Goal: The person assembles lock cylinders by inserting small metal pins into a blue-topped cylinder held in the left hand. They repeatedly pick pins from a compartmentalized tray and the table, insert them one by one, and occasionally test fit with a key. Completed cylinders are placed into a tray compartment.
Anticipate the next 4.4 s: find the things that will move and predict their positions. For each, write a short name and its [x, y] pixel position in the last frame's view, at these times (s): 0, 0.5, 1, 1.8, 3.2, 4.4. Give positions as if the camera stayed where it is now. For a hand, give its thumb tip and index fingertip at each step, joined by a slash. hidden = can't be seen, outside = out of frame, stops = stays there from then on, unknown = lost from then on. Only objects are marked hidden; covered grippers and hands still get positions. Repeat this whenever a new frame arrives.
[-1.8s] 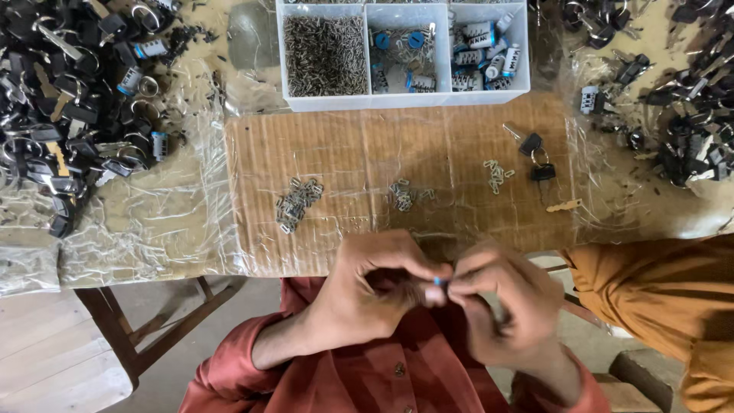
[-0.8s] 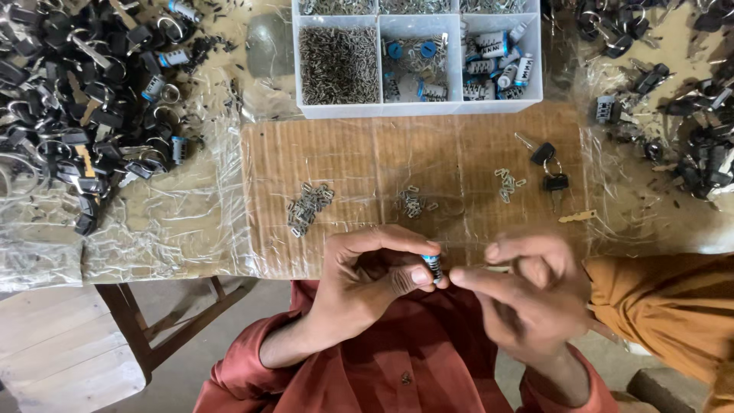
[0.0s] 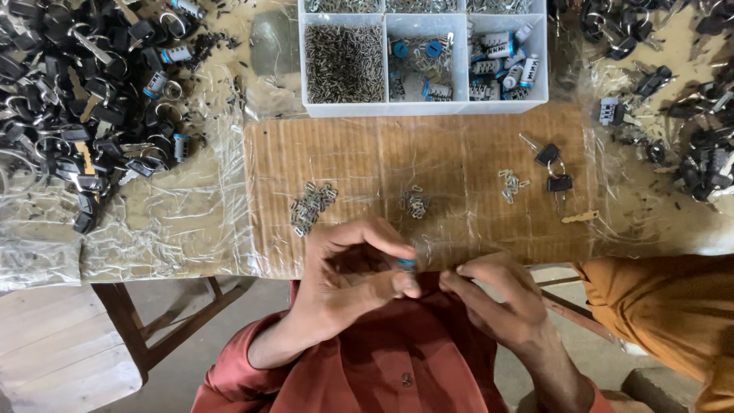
blue-topped lock cylinder: [407, 270] [425, 263] [308, 277] [375, 256] [419, 257] hidden
pair of black-headed keys on a ring: [554, 169] [554, 169] [554, 169] [554, 169] [509, 268] hidden
left hand: [406, 278]/[410, 258] [419, 278]/[426, 252] [313, 282]/[306, 267] [373, 271]/[370, 242] [407, 256]/[420, 243] [386, 319]/[401, 290]
right hand: [456, 280]/[449, 267] [444, 269]/[442, 271] [349, 277]/[361, 215] [392, 261]/[393, 263] [502, 275]/[524, 267] [417, 60]/[405, 58]

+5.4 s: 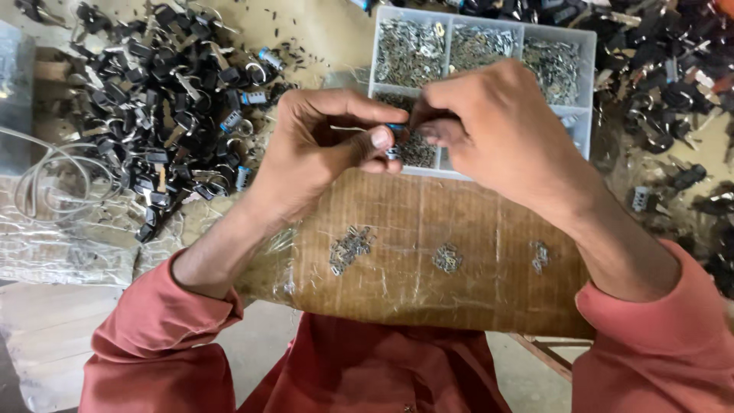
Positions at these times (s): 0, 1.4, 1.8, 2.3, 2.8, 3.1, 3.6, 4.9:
blue-topped lock cylinder: [393, 141] [390, 123] [392, 129] [380, 122] [381, 119] [383, 121] [384, 120] [394, 133]
left hand: [387, 138]/[399, 120] [381, 131]/[385, 108] [386, 134]/[386, 122] [375, 123]/[377, 109] [373, 124]/[374, 107] [376, 128]/[378, 117] [380, 131]/[379, 111] [383, 138]/[381, 124]
right hand: [440, 116]/[436, 124] [417, 104]/[421, 81] [412, 104]/[434, 92] [409, 110]/[413, 92] [402, 124]/[411, 78] [398, 126]/[419, 100] [409, 118]/[416, 107] [411, 117]/[424, 96]

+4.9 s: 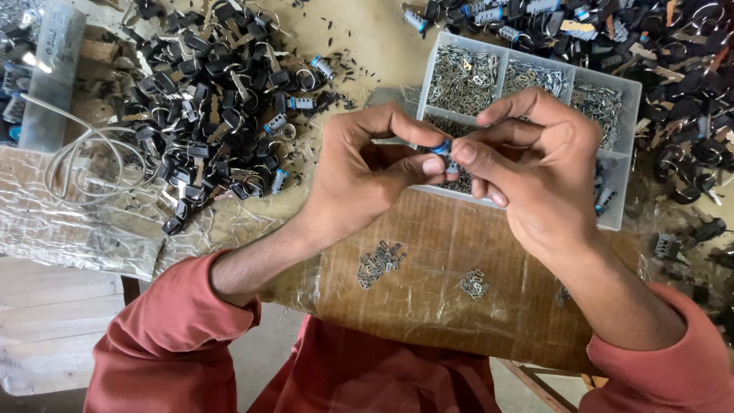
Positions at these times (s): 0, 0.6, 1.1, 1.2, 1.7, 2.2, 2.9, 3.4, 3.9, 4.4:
blue-topped lock cylinder: [445, 157] [444, 157] [443, 154] [444, 155] [442, 151] [440, 150] [438, 151] [264, 218] [331, 300] [335, 273]
single black-headed key: hidden hidden hidden hidden hidden hidden hidden [709, 265] [607, 335] [654, 268]
left hand: [433, 160]/[434, 147] [435, 160]/[435, 146] [432, 159]/[433, 146] [431, 157]/[432, 145] [429, 154]/[434, 136] [430, 159]/[438, 130] [430, 154]/[442, 129] [258, 244]/[258, 228] [319, 301]/[314, 296] [322, 272]/[321, 271]
right hand: [465, 144]/[481, 125] [461, 141]/[489, 127] [468, 133]/[492, 127] [467, 136]/[491, 127] [459, 161]/[460, 155] [476, 137]/[488, 113] [685, 155]/[706, 126] [702, 262]/[705, 247] [607, 328]/[631, 329] outside

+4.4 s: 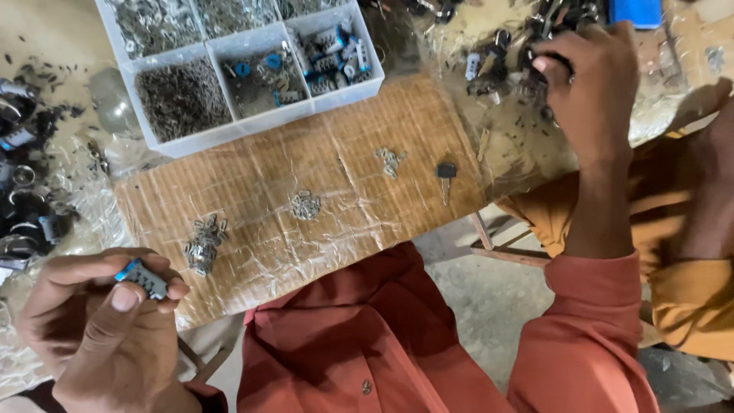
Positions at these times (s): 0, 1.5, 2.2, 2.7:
blue-topped lock cylinder: [142, 280] [134, 280] [312, 309] [359, 273]
pair of black-headed keys on a ring: [550, 64] [439, 157] stops
left hand: [122, 287]/[120, 288] [117, 294]/[120, 291] [308, 305]/[310, 289] [351, 277]/[357, 258]
right hand: [551, 57]/[544, 52] [507, 196]/[490, 193] [412, 245]/[402, 228] [405, 247]/[402, 235]

